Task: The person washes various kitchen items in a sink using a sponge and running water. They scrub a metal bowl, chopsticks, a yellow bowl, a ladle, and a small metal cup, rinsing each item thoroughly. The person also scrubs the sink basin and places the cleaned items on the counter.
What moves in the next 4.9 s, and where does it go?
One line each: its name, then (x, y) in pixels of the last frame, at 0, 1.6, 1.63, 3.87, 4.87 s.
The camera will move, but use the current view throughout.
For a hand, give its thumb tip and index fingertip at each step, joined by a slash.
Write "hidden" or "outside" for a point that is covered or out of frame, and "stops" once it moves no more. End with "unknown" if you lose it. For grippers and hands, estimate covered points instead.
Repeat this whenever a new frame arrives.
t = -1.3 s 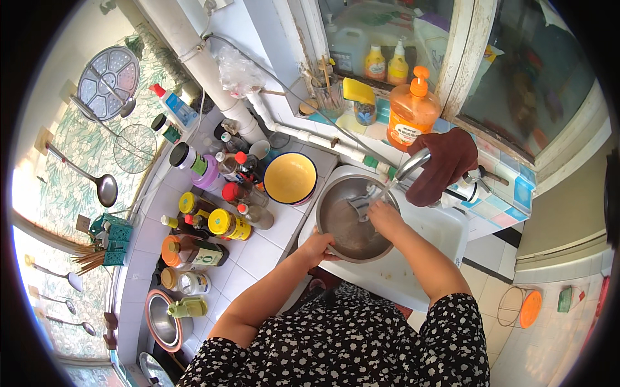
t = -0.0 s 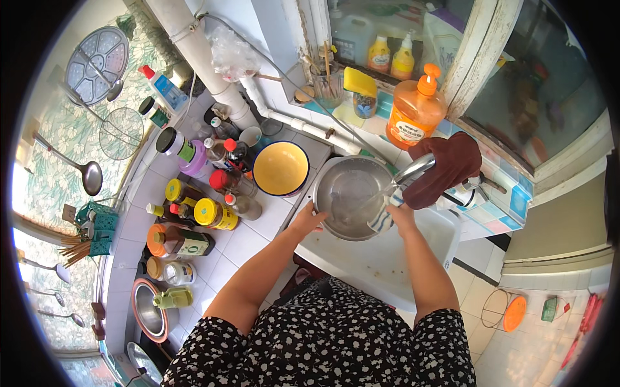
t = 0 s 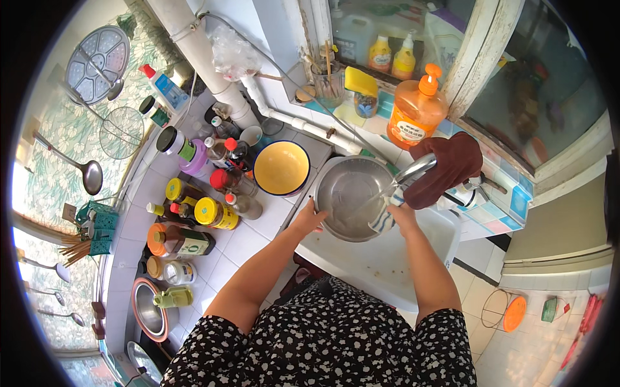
stainless steel bowl: (355, 199) (349, 221) stops
blue and white striped dishcloth: (386, 215) (360, 223) (359, 222) (353, 218) (352, 213)
left hand: (328, 213)/(320, 199) (348, 205)/(351, 205) (347, 204)/(349, 202) (362, 223)/(363, 212) (344, 199)/(346, 200)
right hand: (388, 209)/(391, 199) (377, 212)/(362, 212) (377, 211)/(362, 212) (346, 214)/(347, 200) (360, 199)/(353, 196)

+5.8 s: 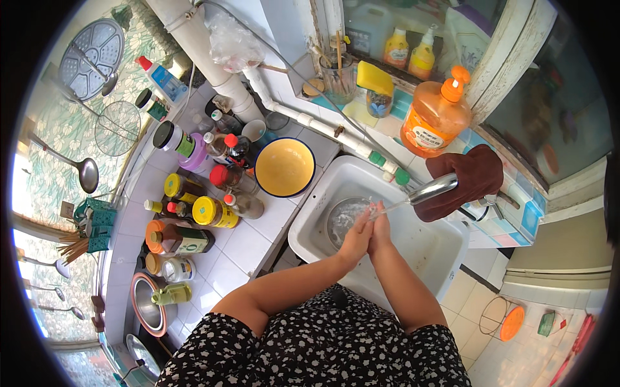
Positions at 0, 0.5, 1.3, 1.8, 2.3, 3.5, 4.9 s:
blue and white striped dishcloth: (372, 213) (358, 214) (358, 219) (364, 212) (359, 213) (364, 213) (415, 234)
left hand: (366, 219)/(369, 216) (350, 201)/(350, 205) (358, 212)/(365, 211) (363, 212)/(368, 214) (357, 214)/(366, 209) (362, 218)/(357, 207) (429, 237)/(424, 241)
right hand: (376, 203)/(366, 207) (373, 204)/(363, 205) (369, 206)/(363, 204) (373, 204)/(363, 206) (371, 204)/(358, 211) (370, 209)/(365, 210) (436, 250)/(425, 237)

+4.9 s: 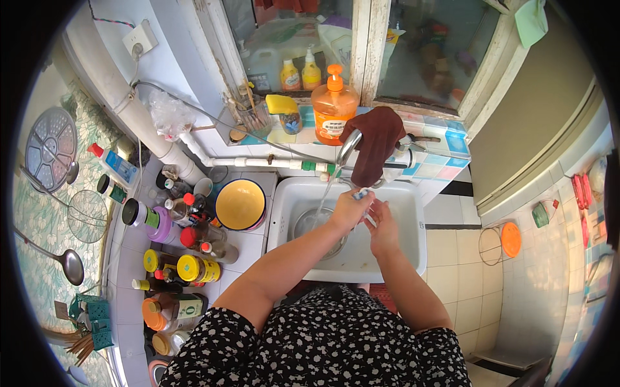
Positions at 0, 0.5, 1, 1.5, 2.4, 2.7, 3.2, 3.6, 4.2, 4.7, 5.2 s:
blue and white striped dishcloth: (361, 197) (373, 204) (390, 169) (376, 178) (306, 242) (290, 245) (303, 228) (313, 226) (315, 199) (343, 216) (357, 215)
left hand: (373, 193)/(372, 199) (381, 189)/(381, 190) (374, 138)/(376, 139) (362, 145)/(373, 143) (295, 225)/(302, 226) (274, 229)/(281, 228) (293, 214)/(300, 210) (296, 213)/(306, 211) (317, 196)/(321, 196) (335, 214)/(327, 204) (349, 196)/(360, 193)
right hand: (387, 202)/(374, 200) (376, 206)/(372, 193) (428, 164)/(419, 150) (415, 170)/(419, 151) (348, 211)/(347, 207) (313, 209)/(313, 206) (306, 212)/(307, 207) (333, 205)/(330, 213) (327, 199)/(313, 199) (350, 202)/(343, 202) (365, 200)/(361, 189)

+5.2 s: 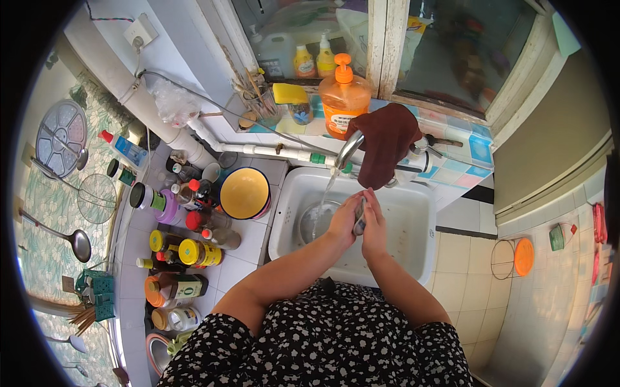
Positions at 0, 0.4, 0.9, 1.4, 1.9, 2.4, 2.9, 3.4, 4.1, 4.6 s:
blue and white striped dishcloth: (360, 219) (373, 222) (384, 222) (400, 206) (416, 162) (391, 48) outside outside outside outside
left hand: (354, 196)/(368, 194) (384, 209)/(387, 193) (392, 211)/(393, 197) (405, 220)/(399, 195) (419, 133)/(419, 135) (382, 3)/(389, 10) outside unknown
right hand: (369, 204)/(368, 191) (387, 202)/(373, 193) (394, 202)/(383, 201) (418, 200)/(406, 191) (432, 180)/(434, 160) (411, 68)/(413, 54) outside unknown

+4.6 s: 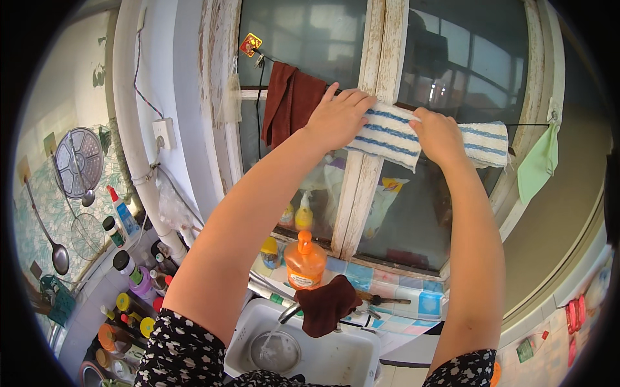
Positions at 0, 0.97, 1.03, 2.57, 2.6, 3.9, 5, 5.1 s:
stainless steel bowl: (275, 351) (275, 351) (274, 351) (295, 353) (294, 353) (268, 344) (276, 348) (278, 347)
yellow and green sponge: (269, 246) (269, 246) (269, 246) (269, 246) (269, 246) (269, 246) (272, 332) (277, 329)
left hand: (366, 120)/(374, 99) (249, 344)/(248, 340) (251, 352)/(248, 348) (271, 356)/(267, 345) (268, 357)/(264, 347) (249, 358)/(248, 357) (254, 361)/(258, 365) (254, 360)/(259, 365)
right hand: (414, 122)/(419, 120) (320, 370)/(315, 365) (317, 372)/(313, 366) (324, 380)/(332, 368) (322, 377)/(332, 366) (260, 262)/(259, 245) (276, 336)/(260, 331) (279, 332)/(261, 327)

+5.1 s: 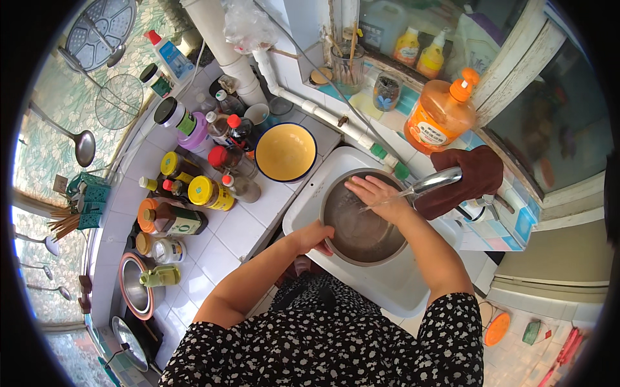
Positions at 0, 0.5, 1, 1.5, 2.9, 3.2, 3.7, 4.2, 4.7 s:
stainless steel bowl: (365, 218) (377, 217) (383, 245) (360, 220) (350, 222) (333, 201) (320, 174) (279, 221) (215, 263)
yellow and green sponge: (370, 193) (368, 244) (389, 229) (356, 202) (378, 215) (389, 217) (382, 218) (372, 213) (363, 200)
left hand: (334, 232)/(336, 239) (353, 224)/(355, 228) (366, 232)/(361, 225) (346, 209)/(354, 214) (337, 207)/(343, 211) (305, 193)/(315, 194) (274, 168)/(289, 164) (297, 262)/(289, 250) (243, 285)/(239, 285)
right hand: (370, 198)/(351, 187) (362, 262)/(361, 244) (389, 248)/(383, 238) (349, 222)/(352, 207) (384, 208)/(379, 202) (395, 211)/(388, 210) (383, 213)/(381, 215) (376, 204)/(367, 203) (366, 195)/(354, 197)

